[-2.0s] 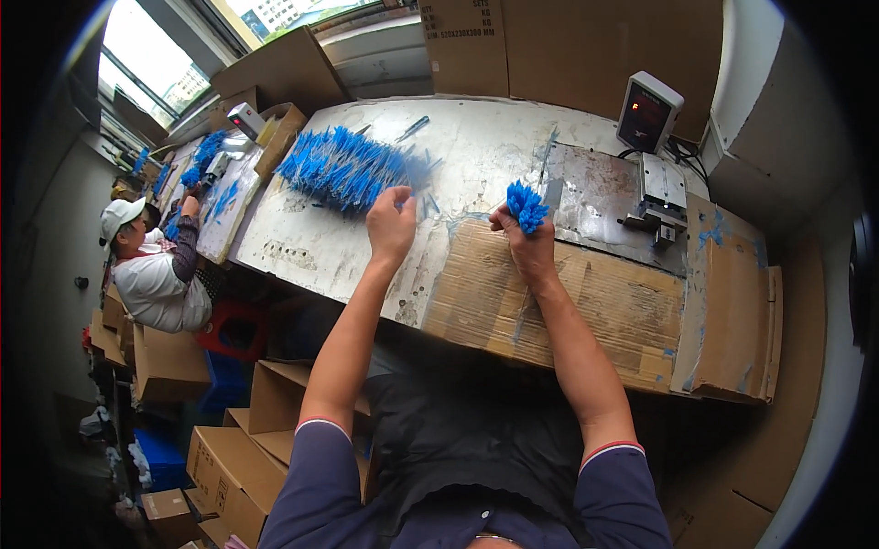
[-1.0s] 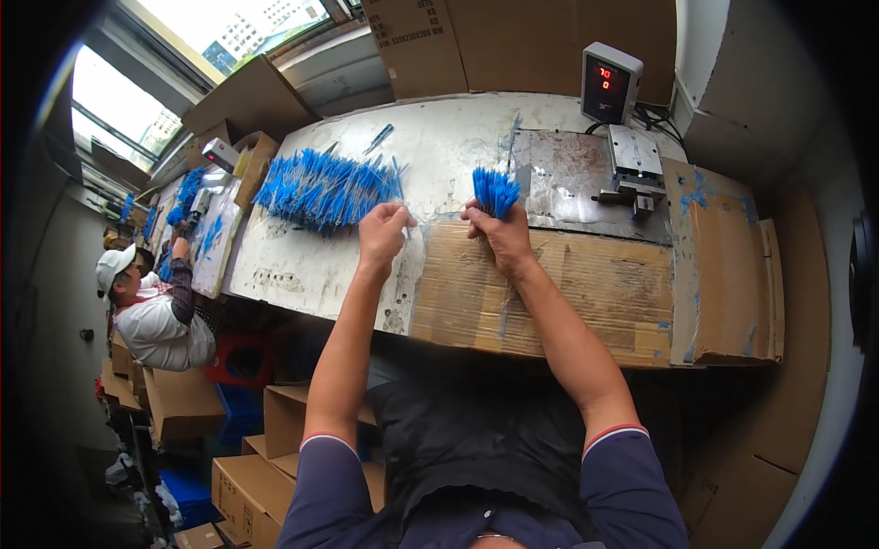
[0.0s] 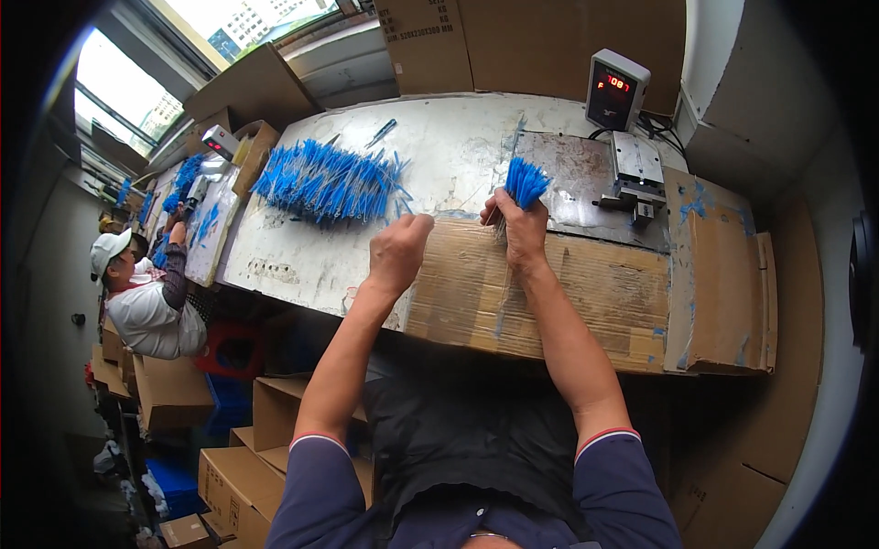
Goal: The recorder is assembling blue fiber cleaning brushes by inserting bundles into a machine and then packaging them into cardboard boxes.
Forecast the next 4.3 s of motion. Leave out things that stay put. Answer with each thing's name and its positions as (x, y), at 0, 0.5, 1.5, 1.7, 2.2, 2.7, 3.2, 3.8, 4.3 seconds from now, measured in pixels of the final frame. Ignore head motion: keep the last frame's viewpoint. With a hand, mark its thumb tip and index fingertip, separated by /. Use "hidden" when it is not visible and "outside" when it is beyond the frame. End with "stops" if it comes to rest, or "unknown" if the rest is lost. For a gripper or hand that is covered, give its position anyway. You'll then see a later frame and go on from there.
thick bundle of blue-tipped wire brushes: (522, 189) (501, 195) (505, 198) (506, 198) (490, 205) (505, 199) (505, 199) (506, 200) (466, 219)
few blue-tipped wire brushes: hidden hidden (404, 166) (428, 182) hidden hidden hidden hidden hidden
left hand: (426, 224)/(426, 222) (397, 192)/(402, 180) (414, 179)/(414, 172) (445, 194)/(449, 192) (470, 222)/(477, 206) (417, 211)/(405, 203) (416, 237)/(406, 238) (415, 204)/(406, 205) (420, 221)/(420, 219)
right hand: (499, 192)/(494, 195) (480, 202)/(478, 206) (481, 203)/(481, 198) (480, 201)/(482, 196) (469, 215)/(472, 212) (481, 201)/(484, 199) (480, 206)/(482, 205) (481, 205)/(485, 205) (472, 211)/(463, 197)

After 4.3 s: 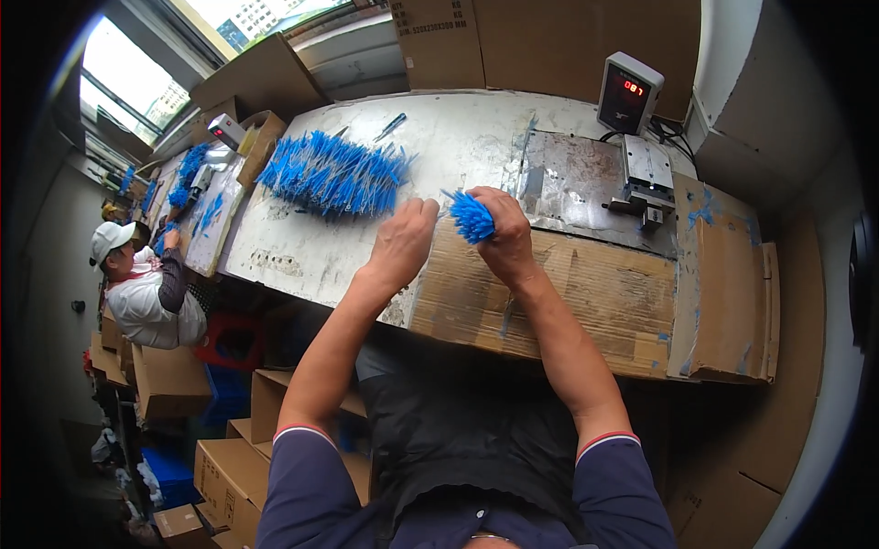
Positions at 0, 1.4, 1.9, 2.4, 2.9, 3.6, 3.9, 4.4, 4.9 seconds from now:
thick bundle of blue-tipped wire brushes: (472, 218) (507, 198) (521, 191) (538, 186) (520, 188) (506, 201) (513, 205) (509, 205) (524, 197)
loose handful of blue-tipped wire brushes: hidden hidden hidden hidden hidden hidden (348, 177) (335, 173) (414, 182)
left hand: (425, 218)/(426, 217) (385, 182)/(365, 167) (380, 166)/(372, 160) (401, 163)/(392, 146) (389, 165)/(379, 149) (366, 187)/(365, 176) (358, 171)/(358, 171) (342, 167)/(352, 162) (423, 175)/(435, 172)
right hand: (478, 210)/(470, 196) (487, 210)/(489, 205) (502, 202)/(504, 194) (518, 192)/(517, 190) (501, 198)/(502, 201) (488, 210)/(488, 206) (495, 213)/(495, 209) (488, 211)/(488, 209) (500, 198)/(502, 200)

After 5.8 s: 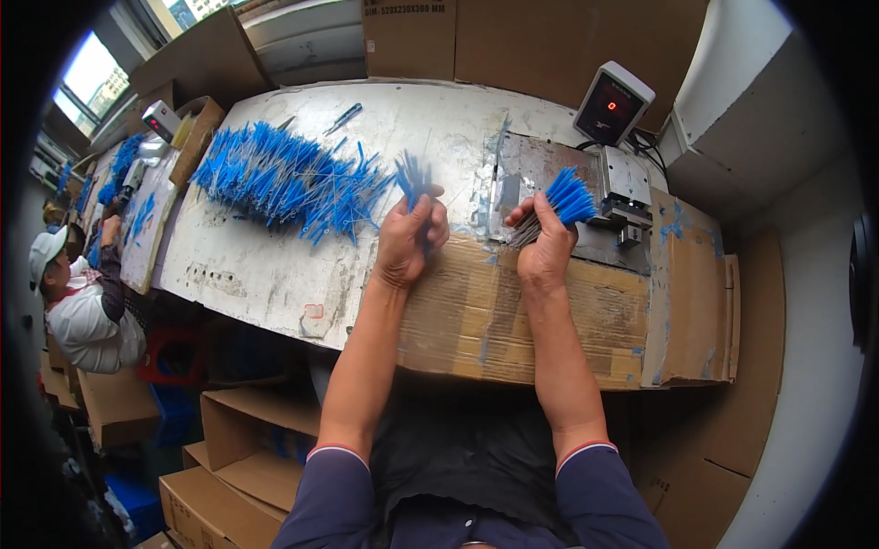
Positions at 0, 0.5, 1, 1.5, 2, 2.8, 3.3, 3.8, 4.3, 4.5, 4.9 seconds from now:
thick bundle of blue-tipped wire brushes: (560, 206) (484, 224) (533, 194) (498, 208) (497, 208) (548, 200) (497, 206) (504, 206) (515, 203) (539, 201) (539, 196)
loose handful of blue-tipped wire brushes: (416, 198) (447, 235) (432, 205) (432, 206) (430, 206) (424, 202) (457, 217) (456, 215) (440, 208) (431, 207) (424, 201)
left hand: (423, 193)/(440, 190) (462, 234)/(470, 237) (443, 210)/(456, 212) (448, 207)/(452, 196) (456, 211)/(457, 202) (444, 203)/(455, 193) (483, 235)/(479, 238) (476, 229)/(478, 241) (466, 219)/(468, 220) (457, 210)/(459, 216) (455, 211)/(455, 209)
right hand: (538, 196)/(534, 197) (488, 215)/(487, 203) (509, 205)/(506, 202) (472, 214)/(474, 206) (469, 214)/(472, 206) (521, 195)/(520, 196) (470, 216)/(473, 209) (473, 216)/(474, 215) (484, 206)/(487, 205) (508, 195)/(510, 196) (504, 201)/(508, 203)

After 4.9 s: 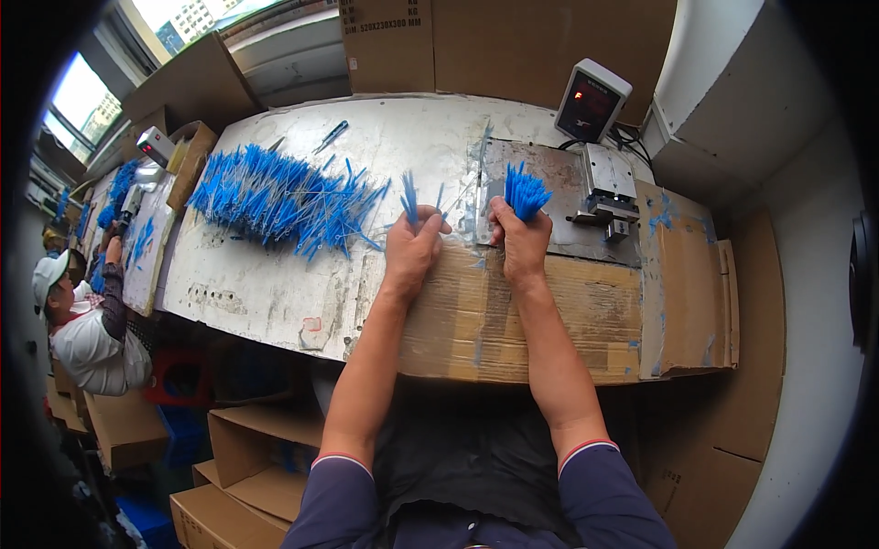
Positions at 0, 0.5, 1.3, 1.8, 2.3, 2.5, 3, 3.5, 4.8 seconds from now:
thick bundle of blue-tipped wire brushes: (523, 199) (454, 235) (486, 211) (484, 213) (488, 210) (493, 210) (514, 205) (500, 205) (491, 225)
loose handful of blue-tipped wire brushes: (412, 211) (407, 212) (443, 211) (442, 214) (437, 218) (441, 218) (419, 208) (450, 217) (435, 200)
left hand: (443, 219)/(443, 217) (431, 221)/(433, 219) (443, 218)/(455, 216) (450, 222)/(449, 223) (458, 228)/(456, 222) (461, 228)/(460, 226) (434, 210)/(448, 214) (461, 229)/(466, 239) (437, 218)/(437, 216)
right hand: (489, 206)/(494, 208) (464, 239)/(461, 230) (455, 219)/(457, 215) (458, 217)/(458, 215) (460, 213)/(464, 206) (461, 217)/(466, 210) (485, 201)/(483, 201) (465, 211)/(470, 208) (478, 216)/(485, 206)

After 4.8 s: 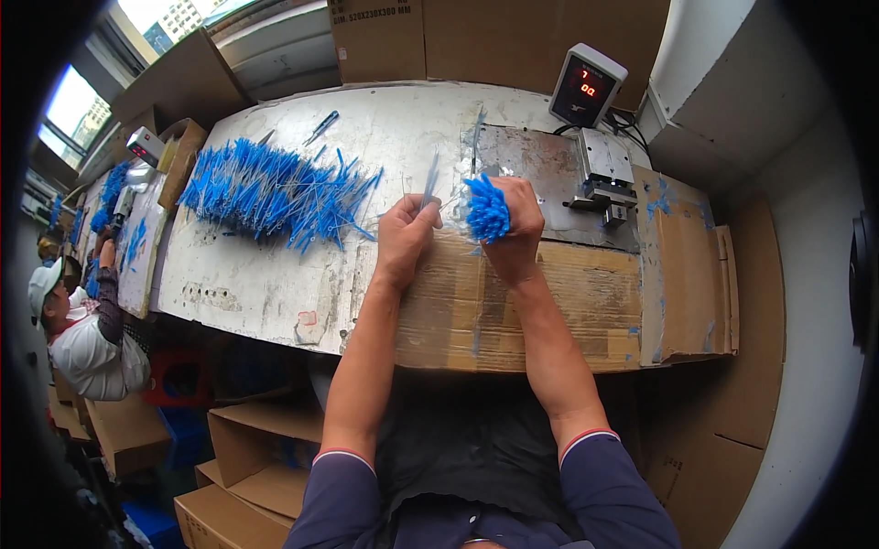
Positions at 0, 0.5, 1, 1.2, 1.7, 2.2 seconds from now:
thick bundle of blue-tipped wire brushes: (488, 211) (449, 227) (504, 196) (495, 196) (493, 199) (497, 209)
loose handful of blue-tipped wire brushes: (430, 188) (435, 192) (430, 190) (451, 198) hidden hidden
right hand: (474, 203)/(482, 193) (454, 226)/(456, 221) (473, 196)/(475, 188) (462, 200)/(465, 193) (461, 204)/(464, 200) (474, 199)/(485, 193)

